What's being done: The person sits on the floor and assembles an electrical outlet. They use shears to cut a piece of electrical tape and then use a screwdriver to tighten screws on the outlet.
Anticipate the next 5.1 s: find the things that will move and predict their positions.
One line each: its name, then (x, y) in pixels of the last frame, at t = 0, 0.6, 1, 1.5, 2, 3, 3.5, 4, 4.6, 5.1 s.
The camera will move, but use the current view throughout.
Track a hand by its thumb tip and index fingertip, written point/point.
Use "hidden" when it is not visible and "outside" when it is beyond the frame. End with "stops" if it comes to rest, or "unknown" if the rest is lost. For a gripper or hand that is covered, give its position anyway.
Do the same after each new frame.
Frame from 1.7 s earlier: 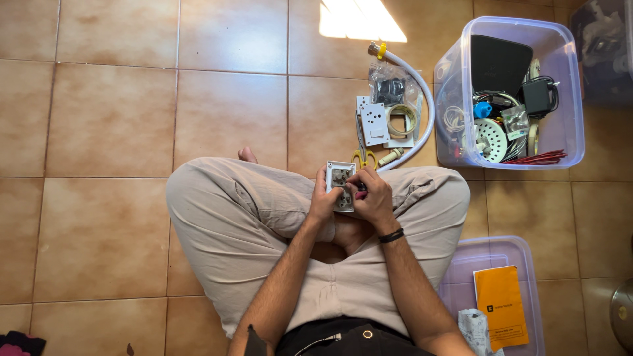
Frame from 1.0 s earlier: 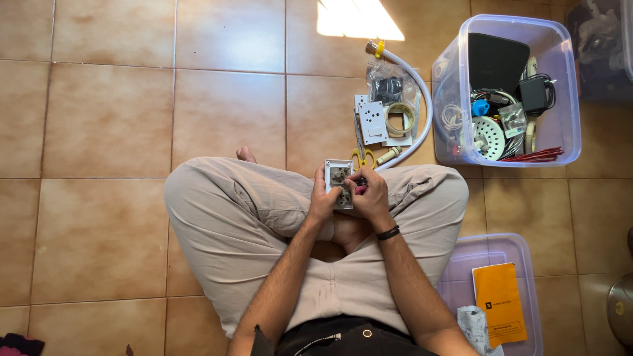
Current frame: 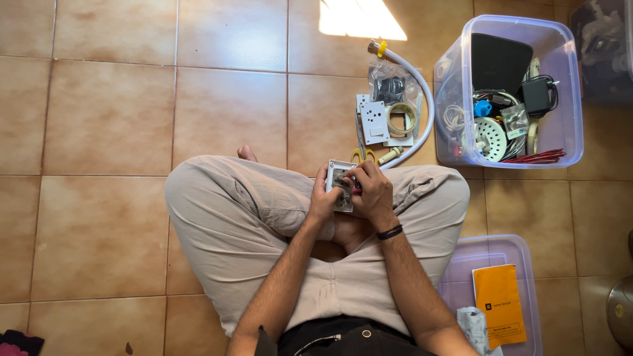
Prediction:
pink and black screwdriver: (357, 187) (370, 182) (367, 183) (368, 183) (370, 183) (366, 184) stops

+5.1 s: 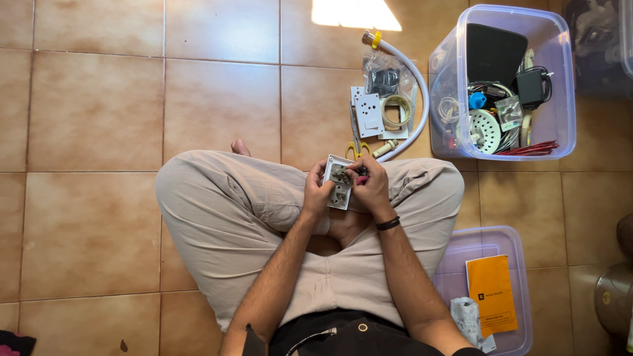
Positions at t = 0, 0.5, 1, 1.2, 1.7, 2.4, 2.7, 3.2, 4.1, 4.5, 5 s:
white electrical outlet: (338, 182) (339, 181) (336, 181) (332, 178) (332, 178) (329, 176) (329, 174) (332, 179) (327, 178) stops
pink and black screwdriver: (361, 176) (362, 178) (360, 181) (363, 189) (356, 193) (349, 193) (368, 182) (356, 186) (357, 186) (353, 191) (349, 191)
left hand: (332, 181)/(333, 161) (334, 179)/(334, 160) (326, 171)/(331, 161) (317, 166)/(323, 159) (317, 167)/(322, 159) (313, 168)/(317, 158) (312, 168)/(317, 158) (316, 170)/(322, 160) (309, 168)/(317, 163) stops
right hand: (347, 171)/(353, 168) (343, 174)/(347, 168) (345, 174)/(346, 164) (342, 184)/(347, 177) (337, 193)/(342, 185) (332, 188)/(340, 183) (350, 172)/(355, 169) (340, 177)/(340, 170) (341, 179)/(340, 175) (335, 188)/(336, 179) (334, 188)/(334, 179)

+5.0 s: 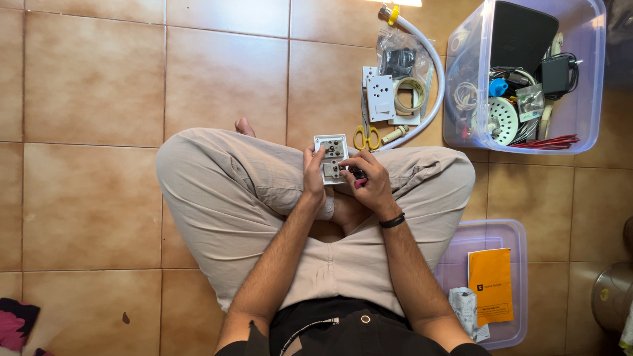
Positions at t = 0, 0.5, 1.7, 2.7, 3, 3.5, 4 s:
white electrical outlet: (332, 159) (335, 155) (337, 151) (342, 165) (347, 171) (347, 177) (349, 180)
pink and black screwdriver: (358, 177) (359, 177) (382, 157) (371, 164) (370, 165) (371, 169) (374, 172)
left hand: (319, 149)/(323, 143) (323, 148)/(330, 142) (323, 145)/(333, 140) (352, 163)/(339, 152) (360, 172)/(347, 156) (364, 187)/(355, 168) (364, 190)/(355, 171)
right hand: (342, 173)/(343, 164) (343, 172)/(347, 165) (371, 147)/(374, 139) (361, 160)/(360, 149) (366, 165)/(363, 152) (371, 168)/(372, 162) (372, 170)/(378, 167)

